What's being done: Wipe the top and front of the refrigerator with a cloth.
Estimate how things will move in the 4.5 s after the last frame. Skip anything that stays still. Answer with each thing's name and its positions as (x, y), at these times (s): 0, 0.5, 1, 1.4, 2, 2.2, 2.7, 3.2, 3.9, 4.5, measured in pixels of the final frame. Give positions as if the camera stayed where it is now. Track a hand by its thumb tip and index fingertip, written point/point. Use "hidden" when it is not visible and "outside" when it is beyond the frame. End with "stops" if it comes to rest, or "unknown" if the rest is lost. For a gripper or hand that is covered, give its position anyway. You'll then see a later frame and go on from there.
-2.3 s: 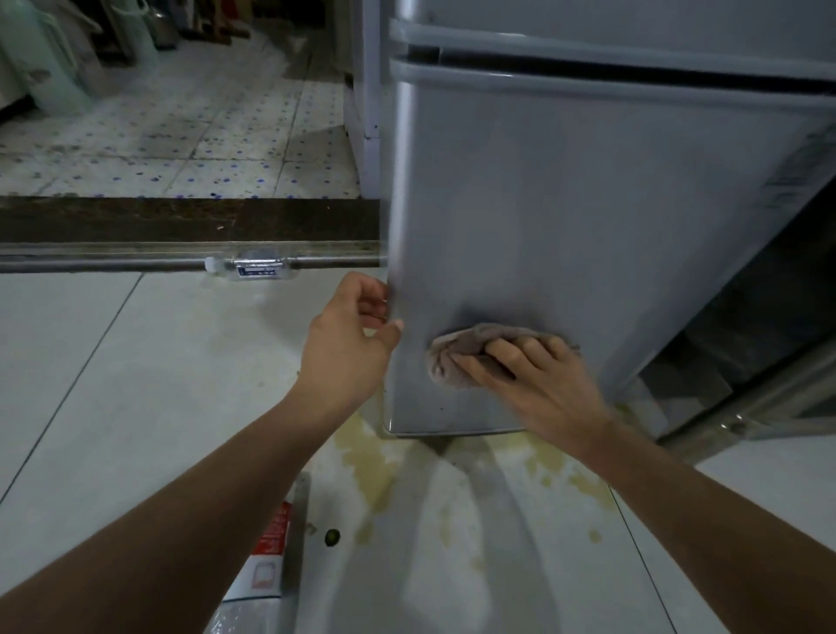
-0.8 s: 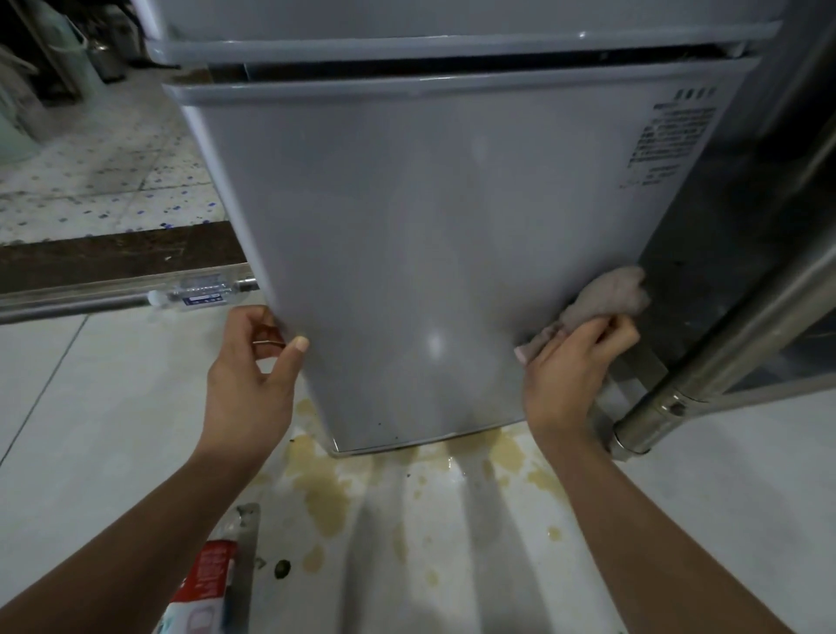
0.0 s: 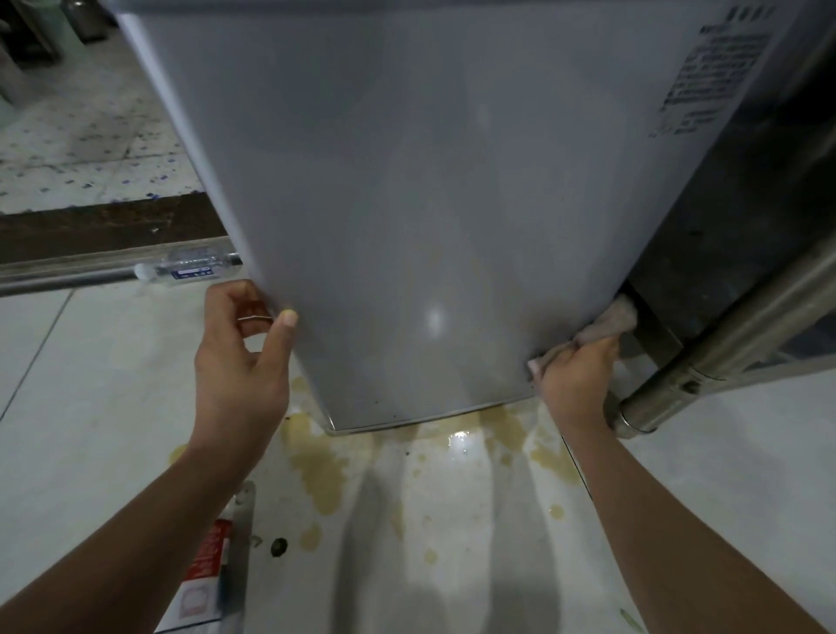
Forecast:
gray-brown cleaning cloth: (590, 332) (557, 329) (470, 327) (481, 278) (362, 337) (355, 394) (343, 386) (330, 343) (380, 377) (438, 369)
left hand: (288, 305)/(272, 292) (291, 342)/(292, 339) (292, 341)/(290, 342) (283, 361)/(293, 349) (269, 402)/(292, 350) (267, 406)/(294, 347) (242, 417)/(254, 363) (263, 425)/(269, 383) (300, 425)/(317, 387) (322, 387)/(311, 386)
right hand: (571, 348)/(598, 329) (533, 345)/(563, 331) (453, 353)/(467, 313) (433, 308)/(442, 298) (363, 338)/(354, 321) (357, 392)/(336, 383) (326, 395)/(304, 378) (315, 345)/(291, 331) (392, 386)/(353, 373) (456, 374)/(416, 366)

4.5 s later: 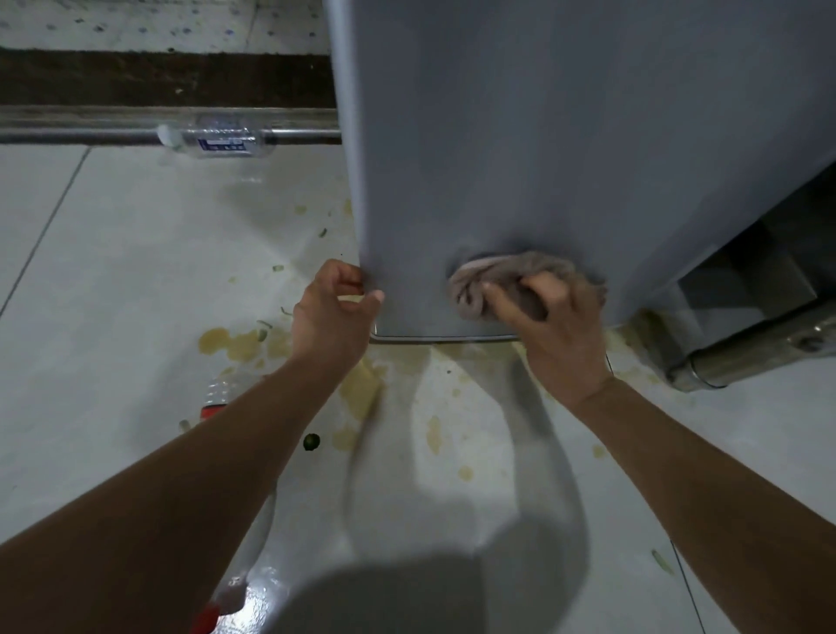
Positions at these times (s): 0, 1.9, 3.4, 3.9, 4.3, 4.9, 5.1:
gray-brown cleaning cloth: (515, 282) (521, 334) (365, 338) (394, 336) (436, 320) (438, 299) (549, 346)
left hand: (376, 285)/(364, 282) (375, 287)/(366, 288) (305, 311)/(341, 279) (291, 315)/(313, 296) (318, 305)/(336, 284) (312, 299)/(332, 274) (376, 298)/(411, 257)
right hand: (534, 291)/(489, 275) (538, 322)/(543, 324) (352, 332)/(382, 330) (391, 321)/(405, 319) (436, 317)/(458, 312) (434, 292)/(455, 276) (548, 330)/(556, 320)

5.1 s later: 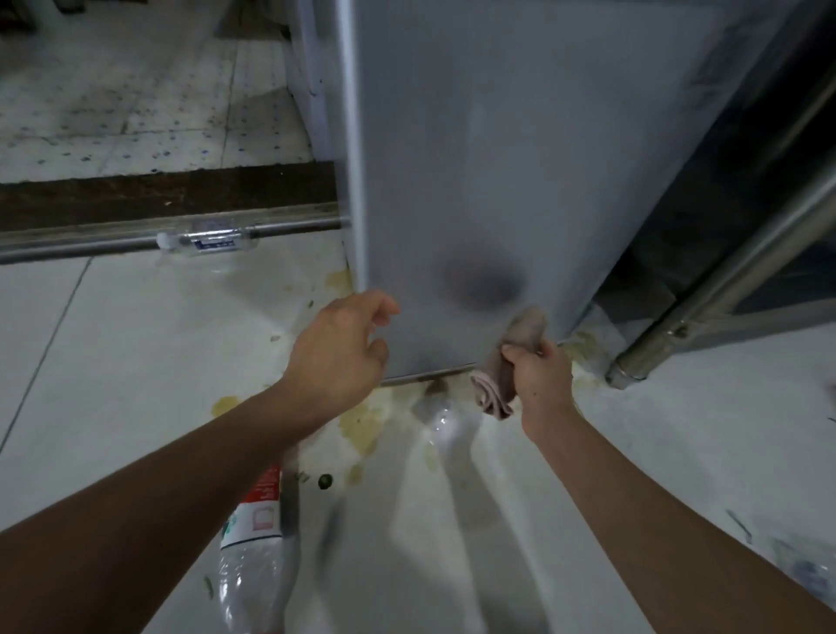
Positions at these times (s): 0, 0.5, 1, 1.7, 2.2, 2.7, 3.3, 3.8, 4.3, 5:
gray-brown cleaning cloth: (507, 361) (593, 338) (562, 342) (626, 245) (690, 156) (768, 41) outside outside outside (749, 96)
left hand: (379, 337)/(399, 306) (546, 291)/(561, 288) (575, 256)/(573, 257) (619, 191)/(636, 180) (710, 80)/(677, 108) outside outside outside outside (563, 28)/outside
right hand: (504, 349)/(508, 341) (598, 322)/(607, 312) (560, 339)/(571, 309) (630, 235)/(643, 197) (693, 138)/(713, 87) (782, 8)/outside outside outside outside (767, 73)/(782, 40)

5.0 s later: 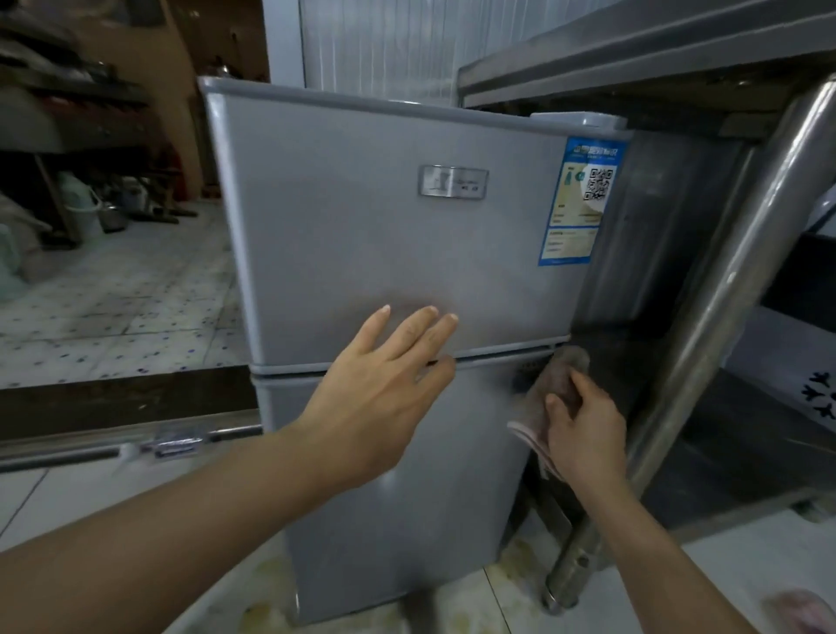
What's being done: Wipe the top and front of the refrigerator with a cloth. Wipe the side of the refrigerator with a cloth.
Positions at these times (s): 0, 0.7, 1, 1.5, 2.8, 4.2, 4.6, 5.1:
gray-brown cleaning cloth: (549, 405) (219, 511) (99, 425) outside outside (259, 104) (257, 123) (275, 119)
left hand: (393, 408)/(427, 368) (90, 559)/(129, 499) outside/(45, 373) outside (187, 21)/(236, 33) (251, 126)/(274, 109) (260, 125)/(284, 108) (259, 126)/(278, 105)
right hand: (551, 396)/(562, 370) (226, 499)/(207, 453) (110, 409)/(115, 360) outside outside (251, 113)/(279, 87) (242, 110)/(273, 80) (266, 134)/(285, 100)

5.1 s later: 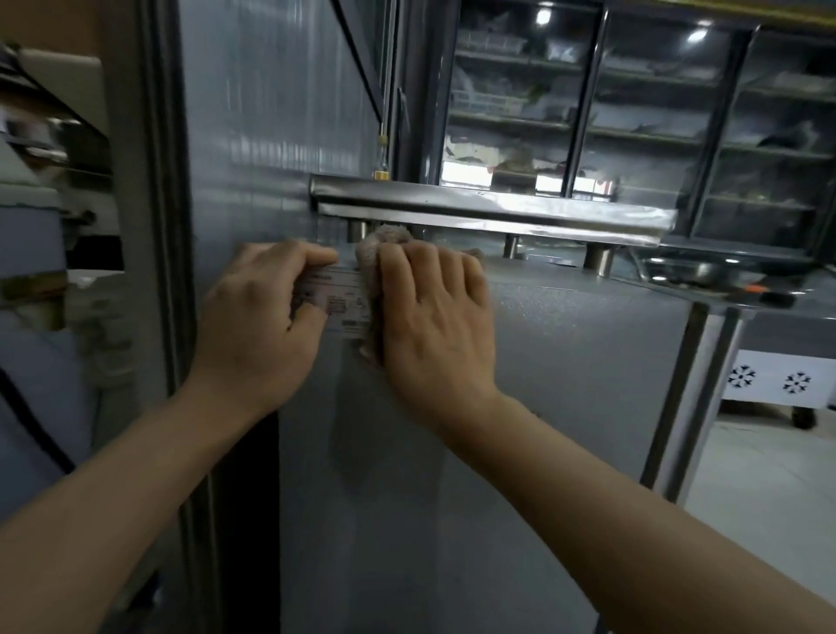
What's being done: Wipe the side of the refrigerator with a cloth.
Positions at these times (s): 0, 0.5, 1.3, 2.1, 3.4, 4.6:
gray-brown cleaning cloth: (381, 285) (426, 299) (298, 419) (451, 444) (679, 355) (531, 501)
left hand: (309, 298)/(325, 256) (281, 304)/(309, 246) (217, 376)/(229, 281) (365, 364)/(323, 262) (539, 367)/(530, 277) (366, 533)/(373, 442)
right hand: (360, 312)/(388, 256) (415, 300)/(435, 264) (337, 497)/(289, 456) (477, 502)/(430, 441) (649, 376)/(702, 302) (538, 546)/(508, 489)

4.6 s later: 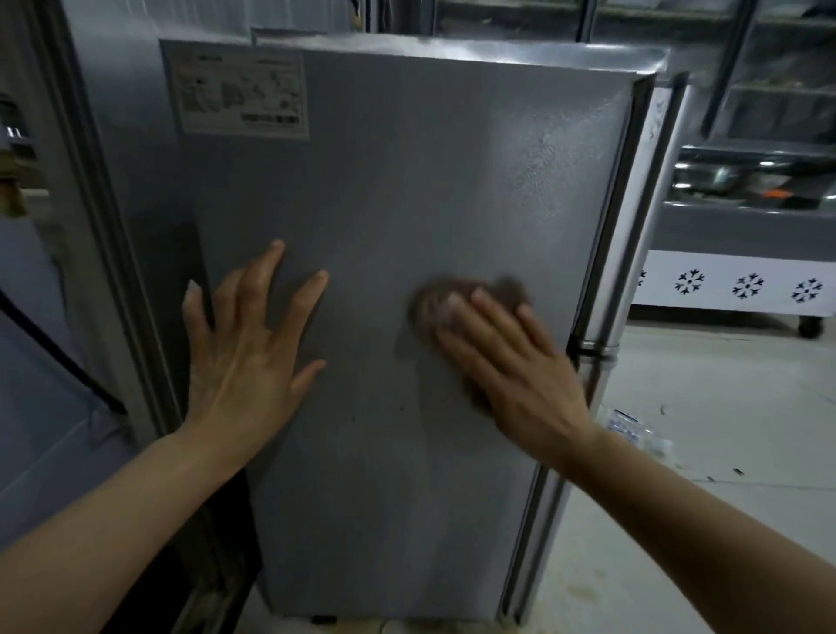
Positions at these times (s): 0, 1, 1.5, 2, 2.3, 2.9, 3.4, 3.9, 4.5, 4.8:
gray-brown cleaning cloth: (468, 324) (291, 364) (246, 364) (259, 397) (271, 435) (377, 442) (433, 473) (514, 446) (550, 428) (520, 531)
left hand: (311, 367)/(306, 271) (236, 414)/(210, 320) (199, 430)/(151, 341) (184, 469)/(150, 386) (213, 494)/(189, 407) (286, 481)/(234, 396) (325, 495)/(311, 400) (363, 502)/(395, 410) (397, 494)/(442, 418) (378, 537)/(428, 476)
right hand: (476, 369)/(442, 310) (318, 407)/(269, 371) (275, 400)/(229, 375) (248, 438)/(247, 423) (306, 473)/(250, 441) (394, 471)/(352, 437) (460, 512)/(416, 477) (511, 484)/(493, 445) (532, 460)/(546, 417) (531, 570)/(511, 528)

